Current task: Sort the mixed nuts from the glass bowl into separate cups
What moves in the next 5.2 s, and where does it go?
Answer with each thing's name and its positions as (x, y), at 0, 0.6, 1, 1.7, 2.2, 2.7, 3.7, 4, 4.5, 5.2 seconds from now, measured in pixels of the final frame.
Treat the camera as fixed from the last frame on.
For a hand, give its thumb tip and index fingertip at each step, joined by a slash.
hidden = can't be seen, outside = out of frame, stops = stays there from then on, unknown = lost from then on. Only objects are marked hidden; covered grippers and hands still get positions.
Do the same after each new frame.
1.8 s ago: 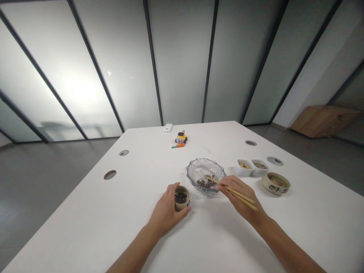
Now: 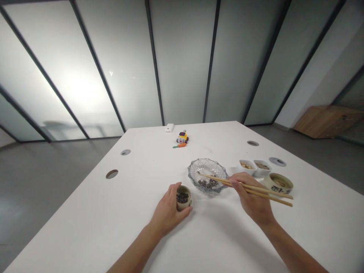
pair of wooden chopsticks: (246, 187) (241, 185) (245, 184) (240, 185) (238, 188) (242, 187) (240, 192) (247, 186) (238, 189) (231, 192)
small dark nut: hidden hidden hidden hidden hidden hidden (210, 174) (210, 172) (202, 199) (202, 199)
right hand: (230, 180)/(226, 185) (228, 179)/(228, 183) (230, 178)/(231, 182) (227, 181)/(228, 185) (226, 184)/(224, 187) (229, 182)/(229, 186) (226, 185)/(225, 188) (230, 179)/(229, 183) (225, 183)/(225, 184) (220, 186)/(218, 188)

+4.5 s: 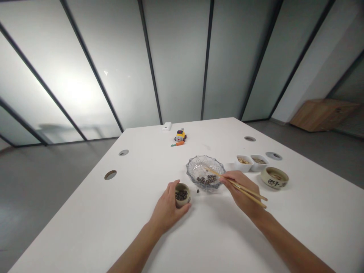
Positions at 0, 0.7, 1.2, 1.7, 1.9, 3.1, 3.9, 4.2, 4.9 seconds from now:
pair of wooden chopsticks: (235, 184) (228, 188) (244, 184) (239, 193) (232, 193) (248, 212) (253, 219) (252, 220) (249, 224)
small dark nut: (198, 191) (198, 191) (198, 191) (198, 191) (198, 191) (202, 198) (204, 200) (204, 200) (203, 197)
right hand: (222, 178)/(222, 180) (218, 182)/(216, 184) (230, 175)/(230, 180) (219, 192)/(221, 195) (217, 193)/(219, 198) (229, 212)/(231, 212) (230, 217)/(232, 218) (229, 219)/(230, 218) (227, 221)/(227, 220)

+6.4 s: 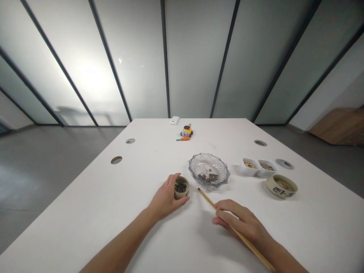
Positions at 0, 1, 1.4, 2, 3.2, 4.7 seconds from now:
pair of wooden chopsticks: (236, 229) (239, 194) (234, 193) (250, 198) (235, 188) (237, 193)
right hand: (217, 218)/(217, 218) (225, 188)/(225, 190) (221, 189)/(221, 189) (229, 188)/(226, 191) (220, 184)/(220, 185) (220, 186)/(221, 188)

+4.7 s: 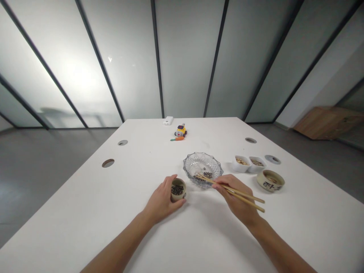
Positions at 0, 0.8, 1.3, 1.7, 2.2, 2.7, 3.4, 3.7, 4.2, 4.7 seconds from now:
pair of wooden chopsticks: (230, 190) (225, 191) (240, 204) (227, 183) (219, 183) (219, 184) (223, 185) (232, 198) (231, 183) (230, 185)
small dark nut: hidden hidden hidden hidden hidden (192, 170) (193, 166) (180, 182) hidden hidden
right hand: (214, 184)/(216, 186) (211, 187)/(211, 190) (220, 188)/(218, 189) (213, 180)/(214, 182) (208, 182)/(209, 183) (207, 183)/(208, 184) (212, 180)/(210, 182) (214, 190)/(214, 194) (217, 178)/(217, 180) (217, 181)/(217, 182)

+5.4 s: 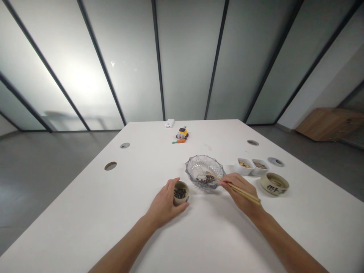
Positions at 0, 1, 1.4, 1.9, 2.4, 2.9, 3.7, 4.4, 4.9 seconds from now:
pair of wooden chopsticks: (234, 187) (238, 193) (229, 192) (229, 192) (227, 192) (223, 194) (222, 189) (222, 193) (219, 193)
right hand: (221, 184)/(221, 185) (221, 186)/(221, 188) (215, 188)/(216, 190) (216, 189)/(215, 189) (214, 190)/(214, 190) (212, 190)/(210, 192) (211, 187)/(209, 190) (212, 190)/(210, 193) (208, 190)/(206, 192)

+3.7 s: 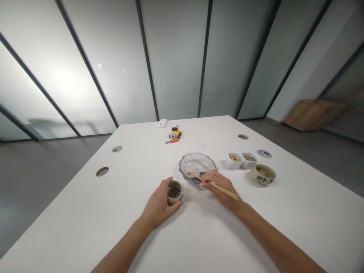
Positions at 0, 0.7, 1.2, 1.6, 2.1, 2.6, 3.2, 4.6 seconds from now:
pair of wooden chopsticks: (213, 185) (213, 188) (211, 189) (210, 188) (208, 188) (208, 188) (224, 191) (225, 184)
small dark nut: (189, 173) (187, 173) (188, 172) (188, 172) (188, 172) (188, 170) (178, 181) hidden
right hand: (203, 184)/(202, 187) (203, 187)/(202, 190) (200, 187)/(198, 189) (199, 186)/(198, 188) (198, 187)/(198, 188) (198, 186)/(198, 188) (208, 185)/(208, 189) (213, 180)/(211, 184)

